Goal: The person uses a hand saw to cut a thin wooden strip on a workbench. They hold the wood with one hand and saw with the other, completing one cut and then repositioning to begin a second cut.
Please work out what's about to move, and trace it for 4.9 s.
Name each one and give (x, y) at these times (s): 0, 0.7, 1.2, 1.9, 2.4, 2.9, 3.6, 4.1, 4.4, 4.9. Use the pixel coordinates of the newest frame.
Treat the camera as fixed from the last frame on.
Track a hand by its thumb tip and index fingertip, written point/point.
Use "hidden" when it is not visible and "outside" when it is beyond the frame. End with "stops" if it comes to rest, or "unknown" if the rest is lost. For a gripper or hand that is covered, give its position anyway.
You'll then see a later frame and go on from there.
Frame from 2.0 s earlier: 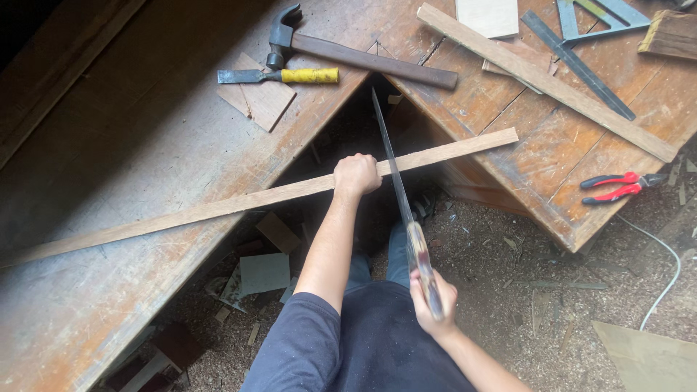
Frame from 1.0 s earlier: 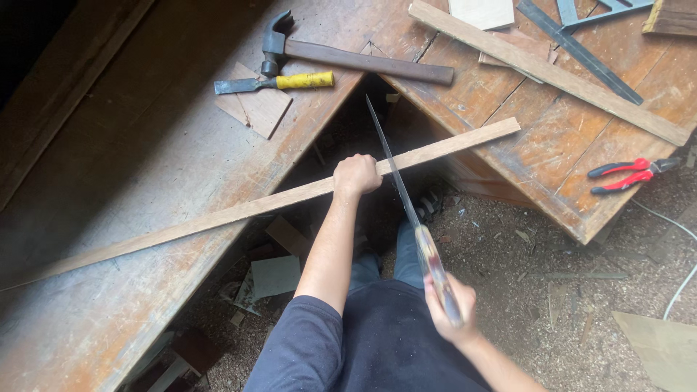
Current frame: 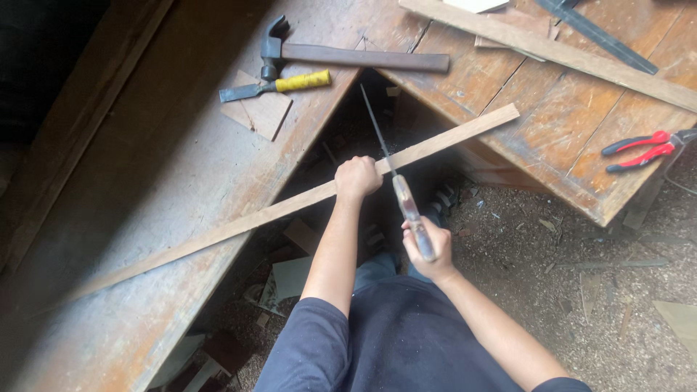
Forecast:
hand saw with wooden handle: (394, 174) (402, 219) (431, 230) (437, 237) (424, 209) (412, 194) (420, 189) (445, 236) (404, 173) (439, 229)
long thin wooden strip: (279, 209) (282, 218) (277, 227) (281, 223) stops
right hand: (409, 229)/(407, 224) (422, 282)/(421, 279) (460, 305)/(457, 301) (467, 317)/(465, 311) (448, 279)/(447, 275) (431, 254)/(429, 252) (442, 250)/(439, 249) (480, 317)/(477, 310) (423, 231)/(421, 227) (471, 306)/(469, 300)

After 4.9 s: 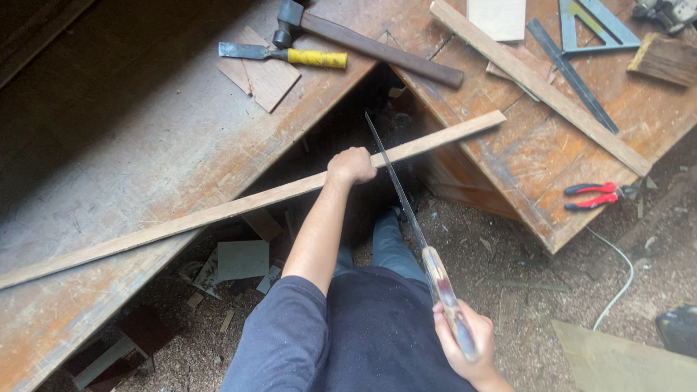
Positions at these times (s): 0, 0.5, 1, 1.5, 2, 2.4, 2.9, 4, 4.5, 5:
hand saw with wooden handle: (419, 234) (405, 198) (396, 169) (397, 170) (403, 173) (401, 181) (408, 210) (422, 231) (408, 214) (399, 182)
long thin wooden strip: (254, 203) (256, 203) (254, 203) (244, 204) (241, 207) (236, 207) (246, 205) (266, 200) (251, 205) (246, 208)
left hand: (367, 170)/(366, 168) (370, 172)/(367, 170) (369, 175)/(366, 172) (367, 146)/(361, 162) stops
right hand: (438, 311)/(437, 305) (418, 268)/(417, 262) (405, 224)/(404, 221) (402, 222)/(401, 220) (414, 228)/(412, 218) (421, 235)/(414, 227) (424, 281)/(426, 273) (435, 301)/(438, 301) (422, 278)/(426, 282) (408, 238)/(411, 239)

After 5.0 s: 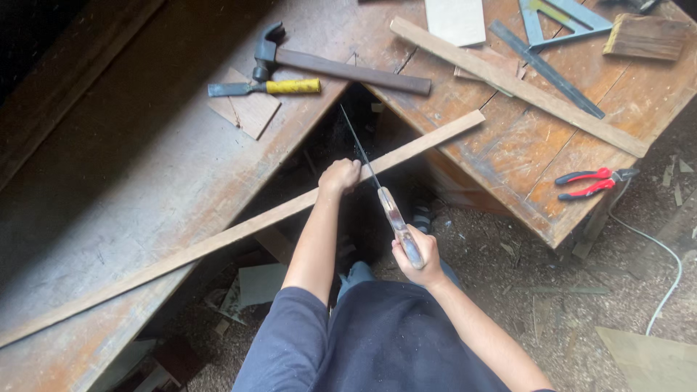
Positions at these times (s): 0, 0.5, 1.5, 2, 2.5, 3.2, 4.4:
hand saw with wooden handle: (379, 186) (375, 188) (402, 231) (388, 204) (386, 205) (383, 204) (408, 235)
long thin wooden strip: (243, 230) (235, 232) (245, 224) (247, 233) (250, 227) (252, 226) (254, 221)
left hand: (352, 159)/(352, 183) (354, 185)/(346, 175) (360, 175)/(351, 172) (369, 183)/(361, 181) (366, 193)/(356, 190) (366, 190)/(361, 189) (362, 178)/(358, 178)
right hand: (395, 240)/(398, 240) (394, 242)/(396, 243) (430, 309)/(435, 310) (404, 258)/(409, 259) (398, 257)/(400, 254) (391, 259)/(392, 253) (432, 311)/(437, 308)

